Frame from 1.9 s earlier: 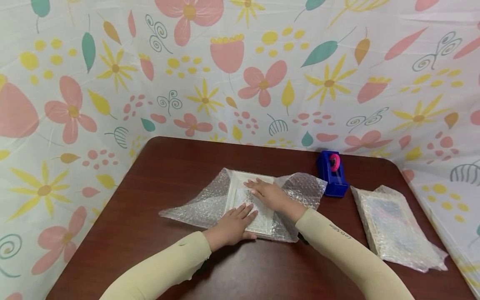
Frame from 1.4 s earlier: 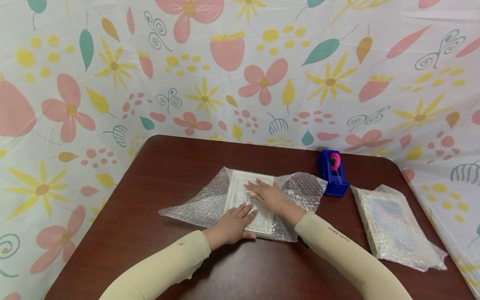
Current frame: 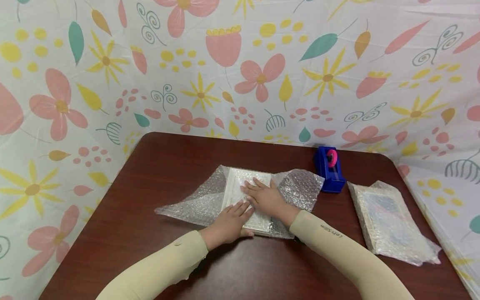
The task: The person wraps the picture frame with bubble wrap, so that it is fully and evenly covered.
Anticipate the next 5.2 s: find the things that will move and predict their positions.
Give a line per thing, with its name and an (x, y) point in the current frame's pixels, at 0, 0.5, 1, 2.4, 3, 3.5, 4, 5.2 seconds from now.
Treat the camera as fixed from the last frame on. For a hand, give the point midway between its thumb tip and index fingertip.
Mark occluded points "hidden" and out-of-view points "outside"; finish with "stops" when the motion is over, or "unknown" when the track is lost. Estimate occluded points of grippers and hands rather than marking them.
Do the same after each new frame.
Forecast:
clear bubble wrap sheet: (245, 202) (244, 201) (245, 201) (245, 202) (245, 202) (246, 202) (245, 200) (234, 201)

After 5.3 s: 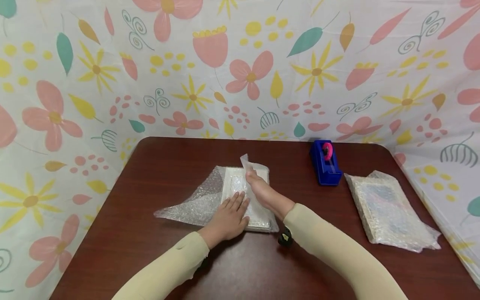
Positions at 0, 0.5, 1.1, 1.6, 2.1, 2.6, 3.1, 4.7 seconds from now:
right hand: (256, 171) (250, 174) (252, 184) (250, 188) (249, 186) (245, 187) (249, 189) (251, 185)

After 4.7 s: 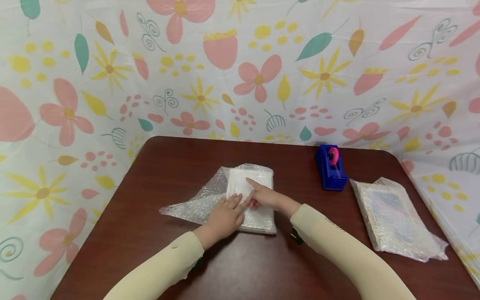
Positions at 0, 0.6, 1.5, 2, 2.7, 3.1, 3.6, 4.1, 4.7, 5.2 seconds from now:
right hand: (255, 187) (273, 167) (273, 169) (269, 171) (263, 172) (263, 172) (263, 173) (259, 188) (254, 191) (254, 192)

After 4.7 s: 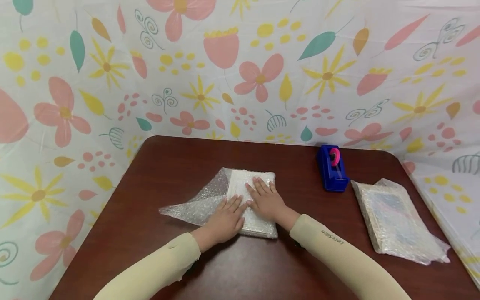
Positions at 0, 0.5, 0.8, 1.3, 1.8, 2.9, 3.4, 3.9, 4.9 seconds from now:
clear bubble wrap sheet: (236, 202) (237, 201) (236, 201) (236, 201) (238, 200) (250, 201) stops
left hand: (254, 210) (252, 215) (229, 228) (223, 229) (226, 214) (248, 209) (256, 211) (259, 206) (276, 217)

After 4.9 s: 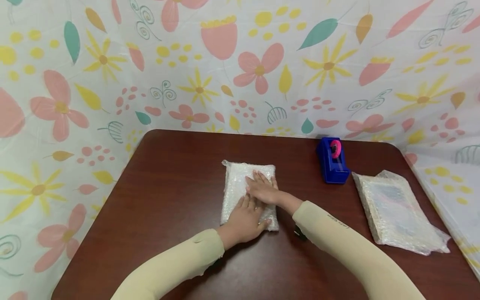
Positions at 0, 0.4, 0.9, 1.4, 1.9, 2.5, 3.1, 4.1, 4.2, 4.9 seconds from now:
left hand: (276, 210) (275, 209) (275, 211) (274, 211) (274, 212) (275, 210) (275, 211) (277, 211) (277, 211) (273, 219)
right hand: (254, 182) (249, 168) (234, 164) (233, 165) (234, 162) (238, 162) (267, 183) (270, 194) stops

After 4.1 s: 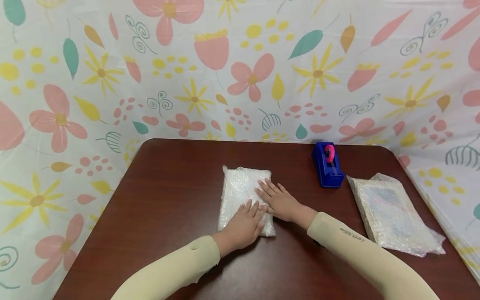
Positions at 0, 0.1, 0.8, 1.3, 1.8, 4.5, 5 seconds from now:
left hand: (272, 215) (273, 216) (268, 224) (271, 229) (265, 229) stops
right hand: (266, 198) (265, 197) (266, 196) (266, 195) (265, 196) (348, 172) (353, 172)

